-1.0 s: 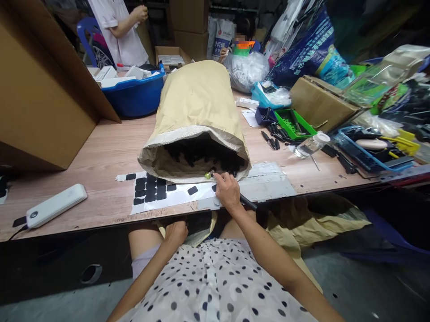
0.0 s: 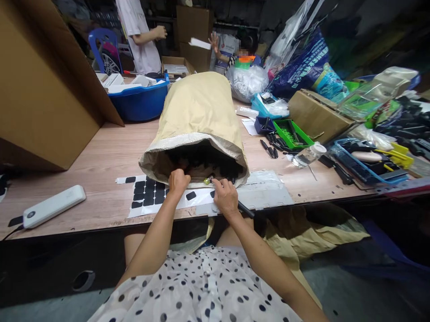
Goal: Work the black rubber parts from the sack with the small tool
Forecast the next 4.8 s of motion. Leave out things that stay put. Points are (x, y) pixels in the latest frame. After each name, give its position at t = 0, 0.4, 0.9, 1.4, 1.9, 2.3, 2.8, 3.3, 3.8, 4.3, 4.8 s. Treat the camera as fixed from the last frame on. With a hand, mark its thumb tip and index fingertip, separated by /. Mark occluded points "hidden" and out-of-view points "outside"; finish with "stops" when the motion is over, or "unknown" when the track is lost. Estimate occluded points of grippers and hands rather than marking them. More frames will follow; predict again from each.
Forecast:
small hammer with yellow-green head and black grip: (230, 197) (230, 196) (225, 201) (220, 204) (226, 193) stops
black rubber part: hidden (199, 194) (200, 193) (200, 193) (200, 193) (200, 194) (199, 232) hidden hidden hidden hidden
left hand: (189, 173)/(189, 172) (199, 197)/(200, 192) (199, 195)/(199, 193) (200, 195)/(200, 193) (199, 196)/(200, 193) (199, 196)/(199, 194) (194, 231)/(197, 229) (185, 232)/(186, 232) (192, 165)/(189, 168) (188, 174)/(186, 173) (200, 194)/(201, 191)
right hand: (217, 187)/(211, 180) (218, 187)/(212, 179) (219, 193)/(212, 183) (213, 198)/(205, 189) (217, 185)/(210, 178) stops

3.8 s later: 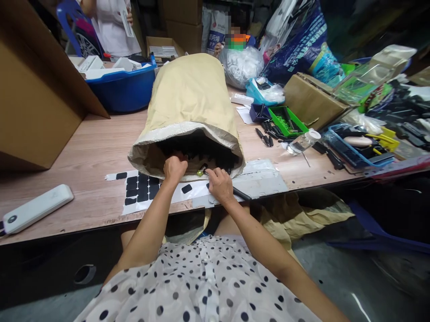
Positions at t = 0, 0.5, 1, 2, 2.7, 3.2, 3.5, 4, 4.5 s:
small hammer with yellow-green head and black grip: (224, 185) (224, 184) (225, 183) (212, 198) (225, 184) stops
left hand: (186, 157)/(183, 160) (183, 166)/(180, 166) (196, 187)/(196, 183) (198, 186)/(198, 185) (198, 190)/(198, 189) (184, 225)/(185, 227) (195, 188)/(193, 193) (173, 153)/(170, 151) (194, 186)/(195, 183)
right hand: (211, 177)/(205, 170) (210, 176)/(204, 170) (212, 174)/(206, 169) (205, 191)/(197, 183) (213, 177)/(206, 170) stops

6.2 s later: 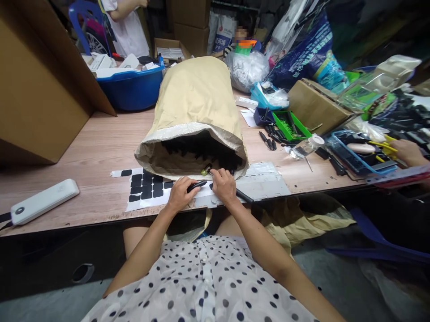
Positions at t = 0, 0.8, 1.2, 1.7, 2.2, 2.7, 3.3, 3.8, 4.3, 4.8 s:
small hammer with yellow-green head and black grip: (228, 185) (227, 185) (227, 185) (227, 185) (225, 189) (220, 195) (226, 186) stops
left hand: (199, 187)/(199, 185) (201, 199)/(201, 203) (188, 154)/(185, 149) (194, 186)/(196, 184) (197, 186)/(199, 183) (198, 187)/(200, 183) (198, 189)/(199, 185) (199, 196)/(199, 194) (184, 225)/(183, 228) (205, 172)/(204, 175)
right hand: (215, 176)/(209, 170) (214, 176)/(209, 170) (213, 176)/(208, 170) (213, 176)/(208, 170) (217, 180)/(210, 173) (212, 188)/(204, 181) (216, 177)/(210, 171) stops

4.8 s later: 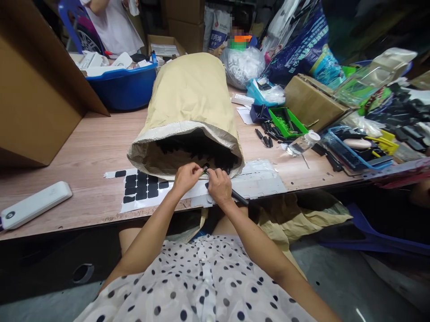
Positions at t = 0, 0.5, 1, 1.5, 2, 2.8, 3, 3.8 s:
small hammer with yellow-green head and black grip: (224, 185) (223, 186) (223, 185) (217, 193) (213, 193) (224, 185) stops
left hand: (200, 172)/(200, 175) (195, 160)/(193, 159) (193, 186)/(193, 182) (194, 185)/(194, 182) (194, 185)/(194, 183) (193, 186)/(193, 184) (193, 186)/(192, 184) (174, 220)/(174, 221)
right hand: (210, 176)/(207, 170) (209, 176)/(205, 170) (210, 175)/(206, 169) (210, 184)/(202, 176) (204, 187)/(197, 179) (212, 176)/(206, 170) stops

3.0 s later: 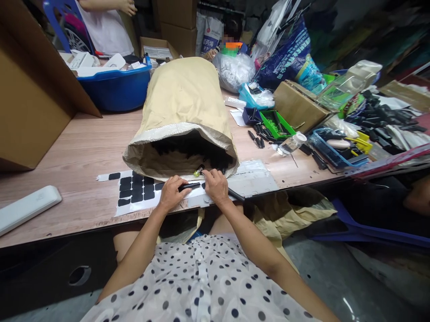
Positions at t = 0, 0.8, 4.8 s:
left hand: (189, 187)/(188, 186) (170, 223)/(171, 224) (158, 222)/(152, 225)

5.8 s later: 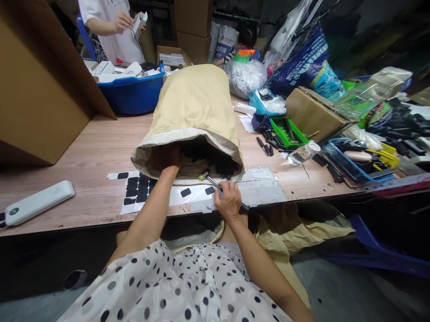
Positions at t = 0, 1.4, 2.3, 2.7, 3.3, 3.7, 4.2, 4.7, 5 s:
small hammer with yellow-green head and black grip: (224, 191) (218, 197) (226, 188) (226, 188) (225, 188) (223, 189) (224, 189) (221, 200) (220, 201)
left hand: (183, 153)/(182, 150) (194, 188)/(196, 185) (193, 195)/(194, 192) (188, 225)/(189, 225) (205, 204)/(202, 211) (190, 159)/(186, 159) (193, 191)/(196, 188) stops
right hand: (217, 189)/(217, 184) (213, 198)/(205, 187) (219, 185)/(216, 179) (219, 186)/(215, 179) (218, 186)/(214, 179) (216, 186)/(214, 179) (218, 183)/(215, 179) (217, 198)/(210, 188) (216, 199)/(208, 190)

